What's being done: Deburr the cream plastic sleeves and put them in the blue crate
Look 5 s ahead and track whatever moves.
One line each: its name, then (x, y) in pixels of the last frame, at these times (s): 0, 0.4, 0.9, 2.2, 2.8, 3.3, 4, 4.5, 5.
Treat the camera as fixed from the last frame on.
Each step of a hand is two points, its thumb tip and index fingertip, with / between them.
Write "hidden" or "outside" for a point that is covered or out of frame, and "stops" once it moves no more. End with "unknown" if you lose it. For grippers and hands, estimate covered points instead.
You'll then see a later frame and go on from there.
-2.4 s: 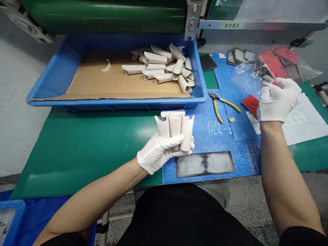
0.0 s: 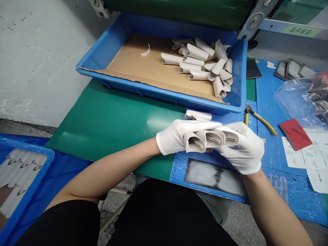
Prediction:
bunch of cream plastic sleeves: (210, 139) (210, 136) (209, 141) (209, 142) (208, 141) (202, 147) (204, 144) (201, 152) (200, 119)
right hand: (210, 139)/(213, 133) (207, 141)/(214, 133) (209, 140)/(213, 133) (209, 141)/(212, 133) (209, 144)/(212, 136) (210, 152)/(210, 136) (204, 146)/(210, 131) (205, 155)/(203, 144) (218, 122)/(217, 122)

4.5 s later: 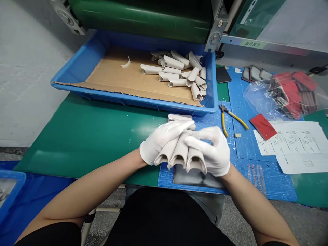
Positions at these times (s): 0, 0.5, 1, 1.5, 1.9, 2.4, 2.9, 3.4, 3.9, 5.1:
bunch of cream plastic sleeves: (180, 152) (180, 122) (177, 119) (177, 118) (180, 118) (180, 117) (182, 122) (180, 122) (183, 122) (183, 122)
yellow-handled cutting pliers: (229, 116) (229, 116) (229, 116) (229, 116) (229, 116) (229, 116) (229, 116) (229, 116) (226, 116) (214, 160)
right hand: (182, 154)/(181, 144) (195, 123)/(194, 124) (187, 130)/(190, 112) (178, 137)/(183, 118) (201, 122)/(200, 116) (202, 127)/(200, 121) (201, 121)/(194, 115) (210, 122)/(226, 113) (218, 108)/(222, 116) (208, 178)/(212, 170)

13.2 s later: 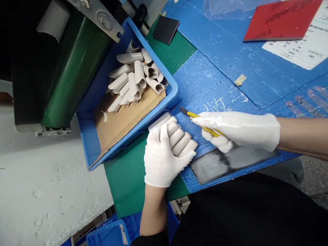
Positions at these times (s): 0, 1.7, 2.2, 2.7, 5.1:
bunch of cream plastic sleeves: hidden hidden (135, 79) (124, 85) (182, 163)
yellow-handled cutting pliers: (197, 119) (201, 88) (209, 85) stops
right hand: (192, 119)/(203, 126) (198, 98)/(212, 78) (221, 21)/(235, 18) (224, 26)/(230, 16) (160, 134)/(166, 148)

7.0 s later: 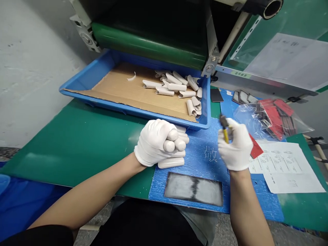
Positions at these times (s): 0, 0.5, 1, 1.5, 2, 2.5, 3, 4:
bunch of cream plastic sleeves: (173, 141) (178, 152) (178, 152) (171, 137) (172, 137) (164, 129) stops
yellow-handled cutting pliers: (225, 131) (202, 147) (199, 148) (199, 145) (197, 145) (189, 145) (179, 149) (231, 127)
left hand: (184, 141)/(173, 139) (188, 151)/(182, 145) (191, 153)/(183, 144) (183, 137)/(169, 133) (183, 138)/(169, 131) (174, 125)/(160, 123) (172, 127)/(162, 126) (176, 128)/(161, 126)
right hand: (224, 131)/(226, 119) (203, 141)/(201, 126) (205, 142)/(202, 129) (204, 141)/(203, 125) (202, 141)/(200, 125) (189, 150)/(192, 130) (182, 157)/(182, 138) (224, 133)/(231, 131)

